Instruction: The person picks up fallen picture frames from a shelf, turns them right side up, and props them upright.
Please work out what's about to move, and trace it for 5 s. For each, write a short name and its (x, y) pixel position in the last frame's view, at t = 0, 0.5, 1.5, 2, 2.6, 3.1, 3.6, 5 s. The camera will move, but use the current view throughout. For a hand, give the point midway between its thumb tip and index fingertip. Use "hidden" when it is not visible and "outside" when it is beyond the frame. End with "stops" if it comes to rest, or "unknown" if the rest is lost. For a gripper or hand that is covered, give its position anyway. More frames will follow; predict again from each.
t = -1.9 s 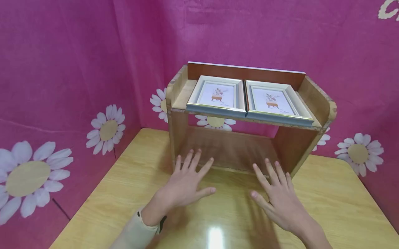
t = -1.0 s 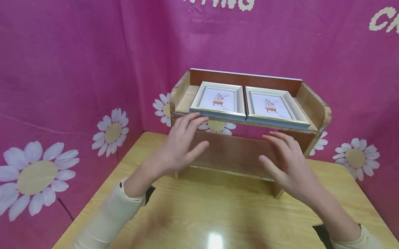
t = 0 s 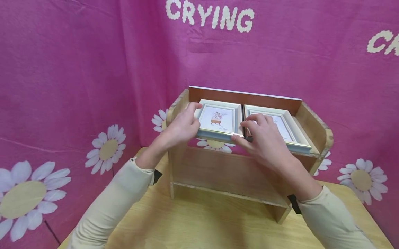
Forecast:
cream picture frame with plant print: (218, 120) (218, 120) (218, 116) (218, 111) (219, 103) (218, 100) (217, 96) (215, 94)
left hand: (202, 113) (202, 113) (201, 116) (199, 117) (198, 115) (195, 107) (194, 105) (192, 107)
right hand: (237, 134) (237, 135) (236, 136) (235, 134) (244, 111) (246, 107) (244, 104) (243, 97)

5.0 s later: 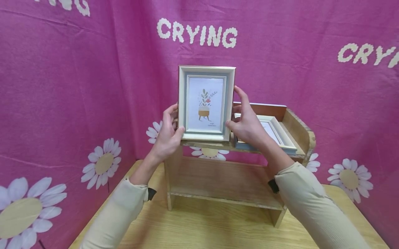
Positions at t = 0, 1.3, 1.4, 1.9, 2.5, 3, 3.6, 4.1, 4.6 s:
left hand: (184, 116) (184, 121) (185, 121) (190, 122) (196, 125) (199, 128) (205, 129) stops
right hand: (231, 105) (226, 102) (225, 102) (226, 102) (225, 102) (224, 103) (222, 104) stops

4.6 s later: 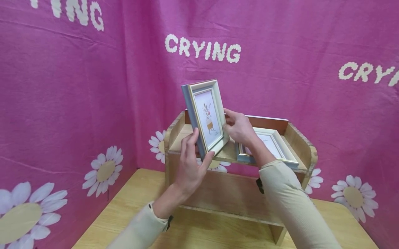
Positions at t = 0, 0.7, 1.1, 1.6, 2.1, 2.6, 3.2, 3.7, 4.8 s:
cream picture frame with plant print: (206, 119) (209, 118) (212, 119) (212, 119) (215, 119) (218, 120) (221, 121) (222, 121) (217, 118)
right hand: (225, 117) (204, 90) (200, 97) (202, 97) (207, 97) (210, 98) (212, 99) (213, 98) (207, 97)

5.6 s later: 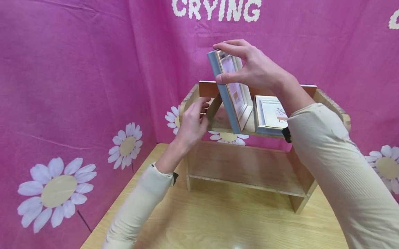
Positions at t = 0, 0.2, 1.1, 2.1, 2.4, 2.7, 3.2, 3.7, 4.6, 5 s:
cream picture frame with plant print: (232, 91) (232, 90) (230, 89) (227, 89) stops
left hand: (210, 107) (208, 109) (232, 113) (218, 112) (213, 112) (209, 111) (206, 110) (207, 108) (205, 104) (203, 103)
right hand: (218, 65) (218, 65) (220, 53) (217, 53) (217, 52) (218, 52) (223, 52) (233, 52) (243, 51) (244, 51)

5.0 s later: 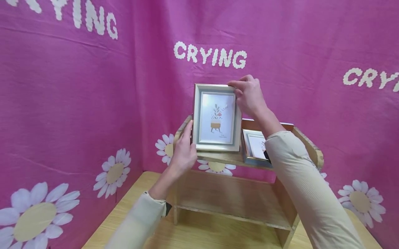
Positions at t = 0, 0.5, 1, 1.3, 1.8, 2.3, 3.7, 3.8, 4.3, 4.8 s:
cream picture frame with plant print: (217, 118) (215, 118) (214, 117) (210, 118) stops
left hand: (197, 130) (194, 130) (192, 130) (188, 130) (187, 131) (188, 130) (251, 143) stops
right hand: (233, 89) (233, 90) (233, 90) (229, 90) (229, 89) (241, 90) (287, 147) (287, 146) (288, 146) (292, 148)

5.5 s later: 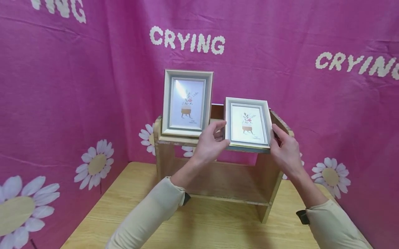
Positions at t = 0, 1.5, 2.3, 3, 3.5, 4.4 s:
cream picture frame with plant print: (247, 124) (249, 112) (253, 108) (255, 109) (254, 108) (251, 107)
right hand: (270, 130) (273, 121) (275, 120) (276, 122) (275, 121) (269, 117)

